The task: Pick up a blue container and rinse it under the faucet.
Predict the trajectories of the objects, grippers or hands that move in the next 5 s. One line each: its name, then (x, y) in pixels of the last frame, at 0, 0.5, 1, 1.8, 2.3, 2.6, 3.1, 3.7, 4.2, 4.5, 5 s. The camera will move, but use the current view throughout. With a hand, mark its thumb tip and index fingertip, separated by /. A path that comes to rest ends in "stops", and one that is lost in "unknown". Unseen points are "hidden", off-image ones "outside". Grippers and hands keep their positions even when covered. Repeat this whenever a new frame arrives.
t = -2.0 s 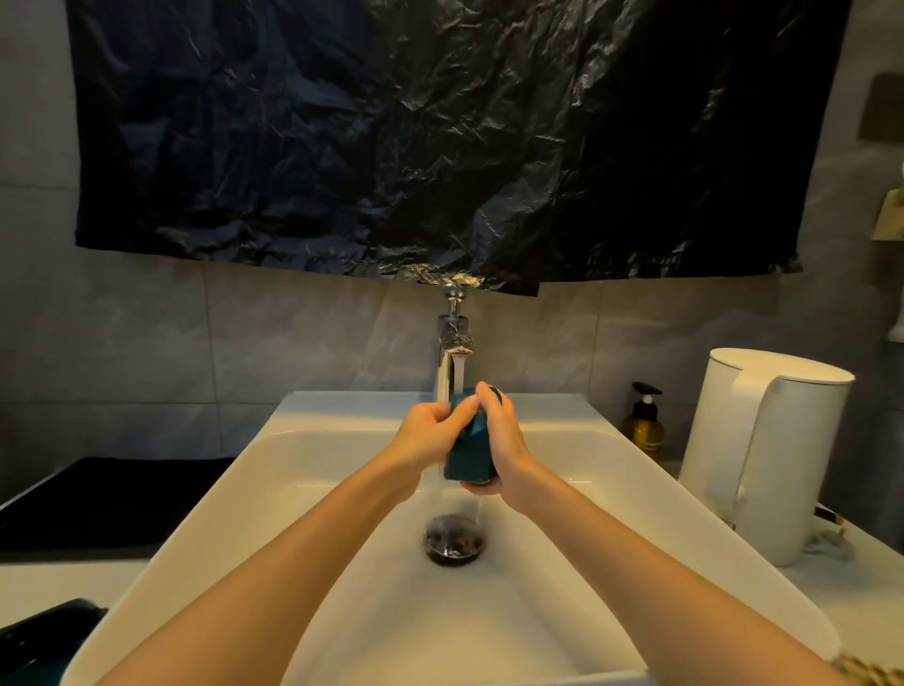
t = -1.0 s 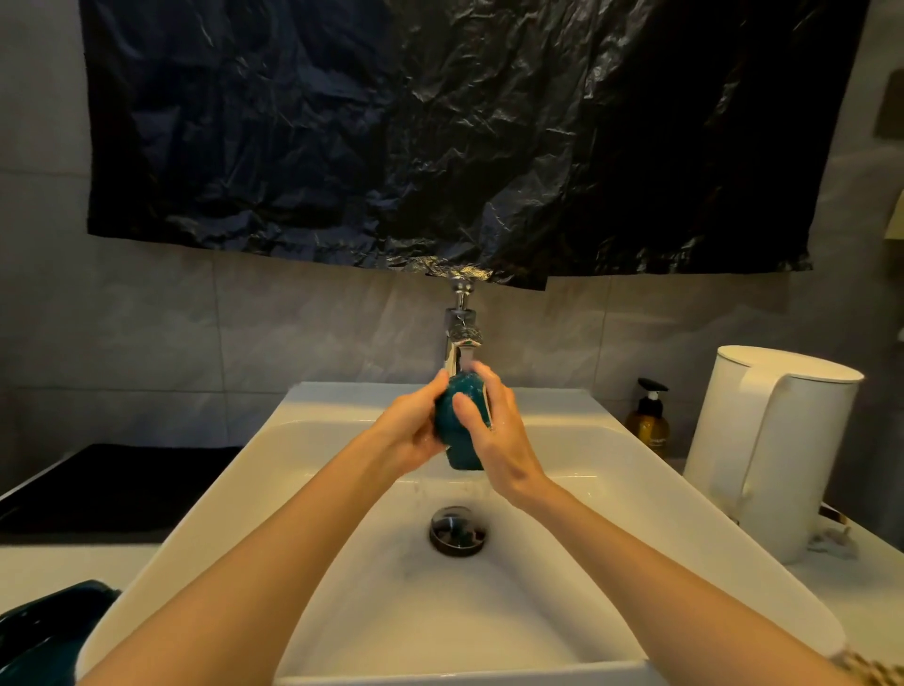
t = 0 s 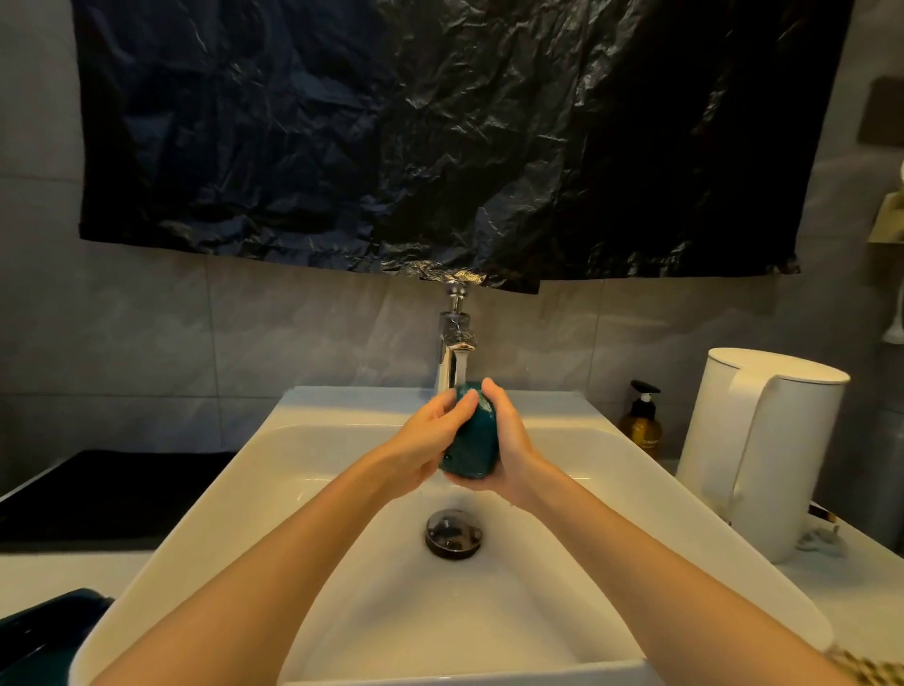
teal hexagonal ceramic container: (470, 433) (462, 431) (464, 426) (448, 443) (445, 444) (448, 439) (446, 437) (439, 440) (429, 430) (434, 439) (413, 418)
left hand: (479, 392)/(488, 394) (455, 386)/(471, 397) (455, 380)/(471, 392) (449, 376)/(462, 411) (448, 376)/(461, 409) (449, 372)/(461, 404) (438, 372)/(462, 407) (435, 378)/(444, 409) (422, 371)/(436, 406) (430, 378)/(442, 418) (390, 372)/(416, 400)
right hand: (474, 383)/(455, 407) (450, 393)/(457, 371) (454, 388)/(461, 362) (453, 384)/(434, 406) (457, 388)/(441, 405) (450, 384)/(453, 387) (457, 388)/(440, 419) (453, 389)/(431, 422) (455, 403)/(433, 414) (444, 394)/(427, 428) (448, 410)/(432, 395)

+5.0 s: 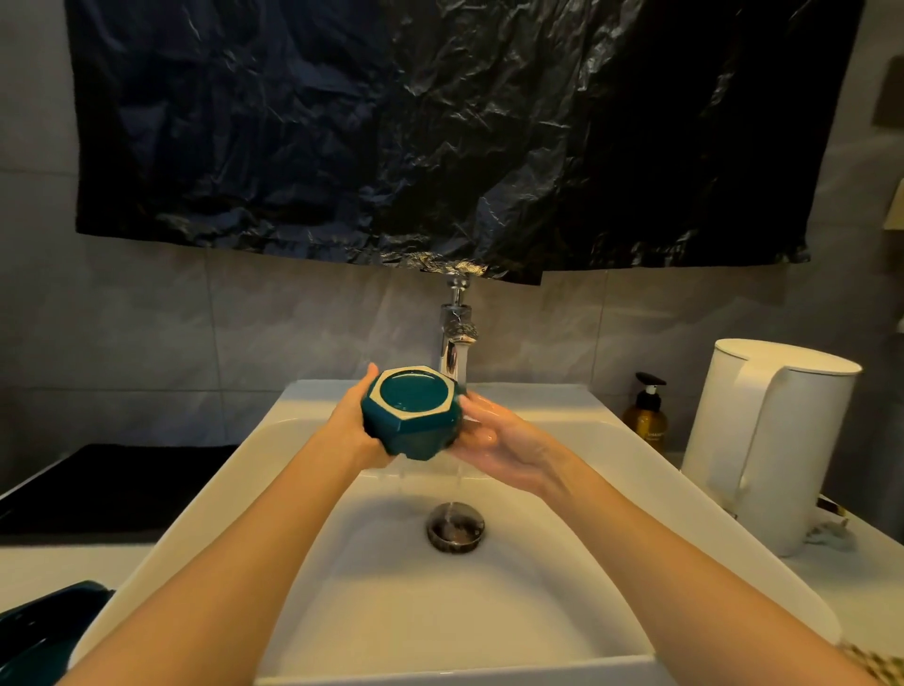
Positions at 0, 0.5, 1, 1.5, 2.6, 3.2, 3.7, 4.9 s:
teal hexagonal ceramic container: (414, 412) (421, 411) (425, 413) (436, 414) (450, 435) (422, 427) (417, 426) (454, 439)
left hand: (390, 365)/(417, 393) (391, 370)/(416, 393) (396, 371)/(422, 393) (405, 369)/(440, 396) (436, 377)/(458, 405) (408, 372)/(429, 401) (395, 369)/(416, 399) (484, 399)/(463, 405)
right hand: (449, 403)/(433, 388) (453, 393)/(432, 393) (431, 410)/(430, 401) (412, 436)/(453, 389) (452, 393)/(460, 406) (439, 424)/(439, 388) (436, 429)/(426, 427) (485, 311)/(456, 276)

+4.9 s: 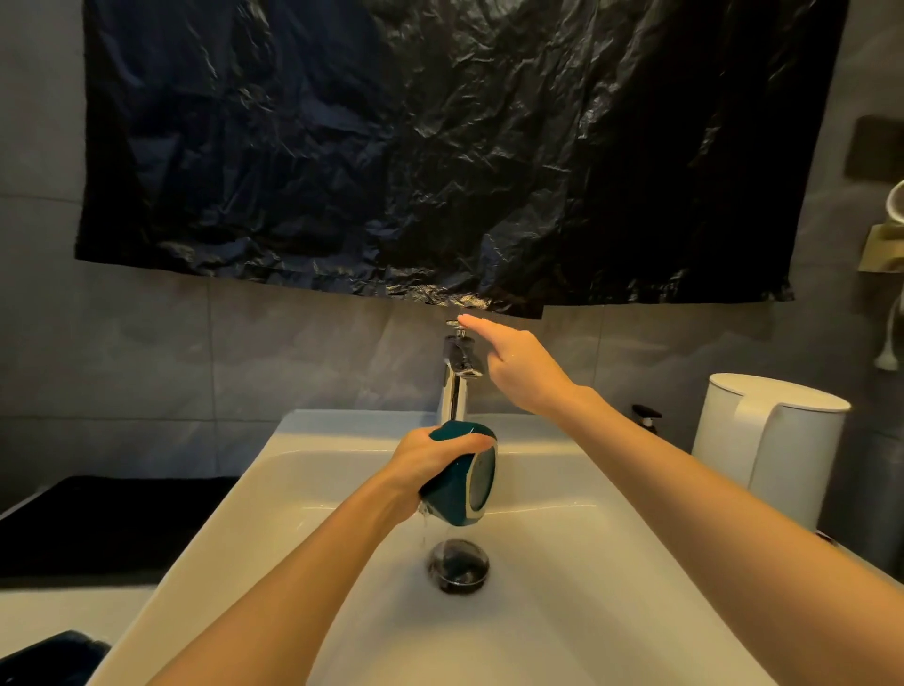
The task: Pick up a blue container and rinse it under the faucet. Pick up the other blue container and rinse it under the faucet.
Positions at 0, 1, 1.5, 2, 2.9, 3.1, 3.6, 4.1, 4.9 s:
teal hexagonal ceramic container: (459, 474) (533, 469) (513, 464) (447, 479) hidden hidden hidden hidden hidden
teal hexagonal ceramic container: (54, 663) (54, 663) (54, 663) (54, 663) (54, 663) (54, 663) (54, 663) (54, 663) outside
left hand: (490, 433)/(467, 439) (512, 449)/(502, 456) (479, 454)/(481, 418) (409, 441)/(403, 431) outside outside outside outside outside
right hand: (490, 345)/(462, 310) (533, 437)/(540, 423) (508, 476)/(499, 399) (466, 414)/(454, 387) outside outside outside outside outside

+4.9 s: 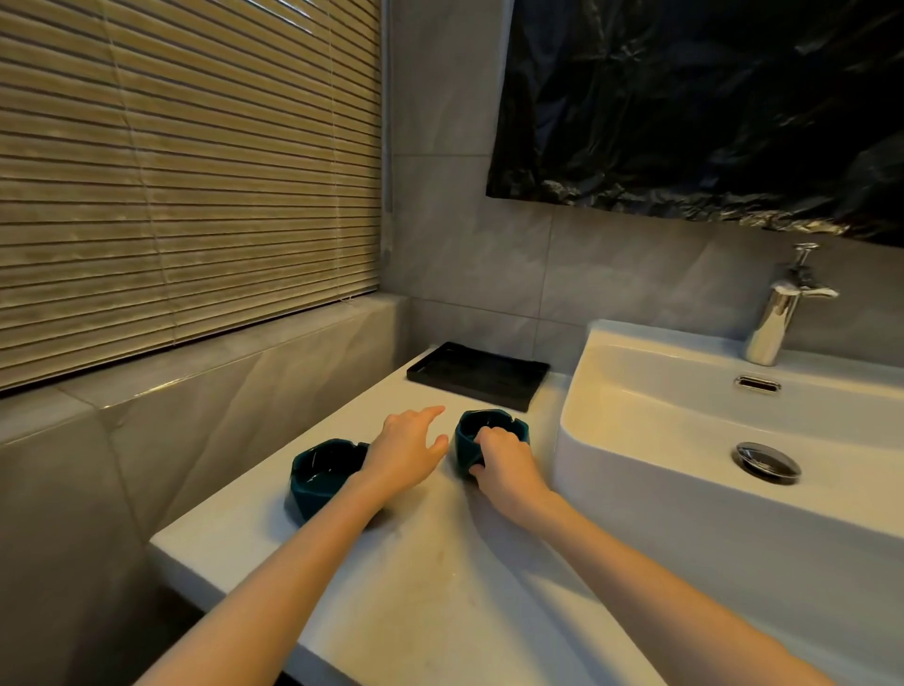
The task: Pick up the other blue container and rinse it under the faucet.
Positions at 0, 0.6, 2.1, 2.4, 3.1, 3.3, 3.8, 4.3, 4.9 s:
teal hexagonal ceramic container: (490, 441) (465, 369) (823, 375) (846, 374) (782, 357) (778, 350) (791, 349) (792, 365) (789, 377)
chrome faucet handle: (805, 248) (805, 248) (805, 248) (805, 248) (805, 248) (809, 245) (808, 235) (817, 230) (819, 230)
left hand: (445, 432)/(439, 400) (451, 358)/(451, 361) (792, 405)/(848, 335) (841, 395)/(864, 328) (768, 343)/(756, 347) (767, 337)/(754, 339) (778, 335)/(761, 331) (770, 346)/(763, 351) (766, 355)/(764, 361)
right hand: (473, 457)/(477, 440) (464, 397)/(461, 380) (848, 392)/(859, 352) (887, 381)/(880, 347) (868, 269)/(861, 242) (813, 250)/(807, 228) (819, 230)/(805, 232) (850, 258)/(835, 234) (788, 409)/(760, 382)

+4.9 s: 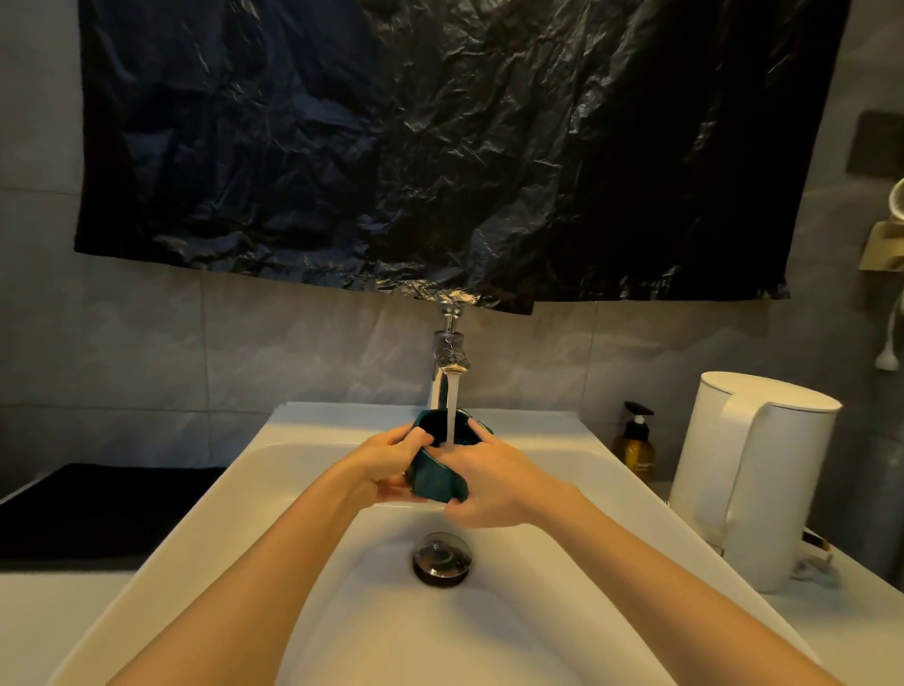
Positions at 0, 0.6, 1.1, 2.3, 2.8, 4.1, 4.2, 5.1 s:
teal hexagonal ceramic container: (449, 455) (448, 458) (439, 450) (449, 457) (443, 456) (438, 467) (442, 467) (429, 452)
left hand: (428, 434)/(432, 438) (428, 439)/(429, 429) (425, 432)/(421, 405) (432, 433)/(432, 424) (428, 431)/(426, 415) (431, 441)/(430, 429) (435, 441)/(435, 432) (415, 428)/(413, 418)
right hand: (443, 500)/(422, 469) (436, 500)/(450, 470) (460, 485)/(453, 479) (436, 500)/(431, 440) (437, 498)/(435, 462) (449, 513)/(424, 440) (451, 514)/(418, 454) (431, 490)/(415, 471)

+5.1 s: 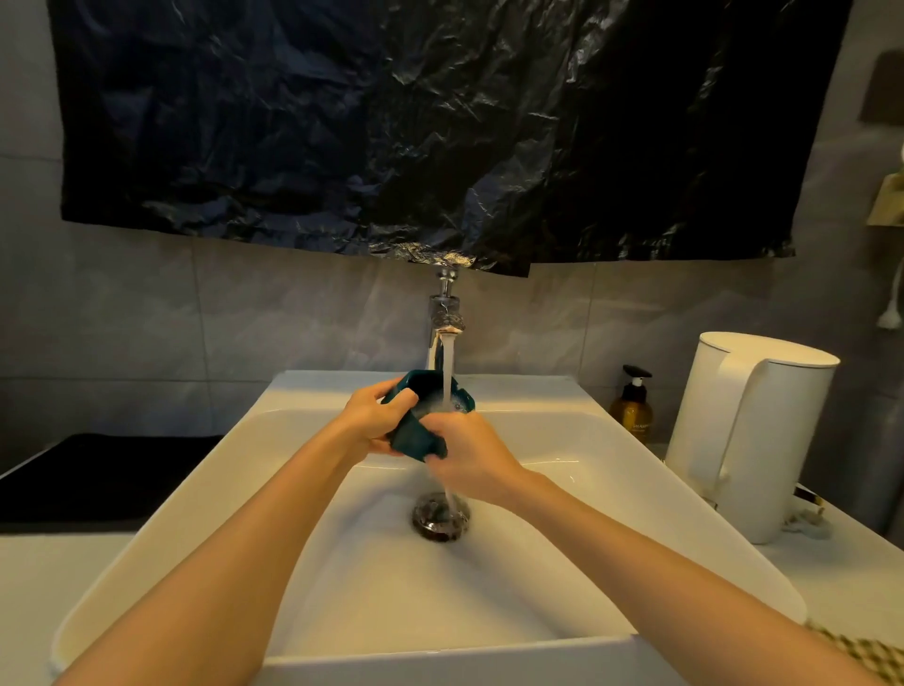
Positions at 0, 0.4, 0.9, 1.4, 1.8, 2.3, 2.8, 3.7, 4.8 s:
teal hexagonal ceramic container: (427, 414) (428, 416) (432, 406) (431, 416) (437, 432) (437, 420) (438, 414) (430, 436) (433, 445)
left hand: (412, 391)/(411, 382) (424, 403)/(422, 362) (429, 402)/(432, 347) (411, 389)/(417, 393) (424, 405)/(431, 412) (423, 394)/(426, 378) (427, 395)/(426, 360) (424, 404)/(423, 395) (431, 401)/(443, 393)
right hand: (428, 450)/(413, 432) (479, 410)/(471, 405) (474, 415)/(480, 389) (445, 468)/(426, 437) (433, 484)/(421, 433) (438, 453)/(444, 429) (441, 463)/(423, 450) (457, 451)/(442, 435) (457, 426)/(448, 421)

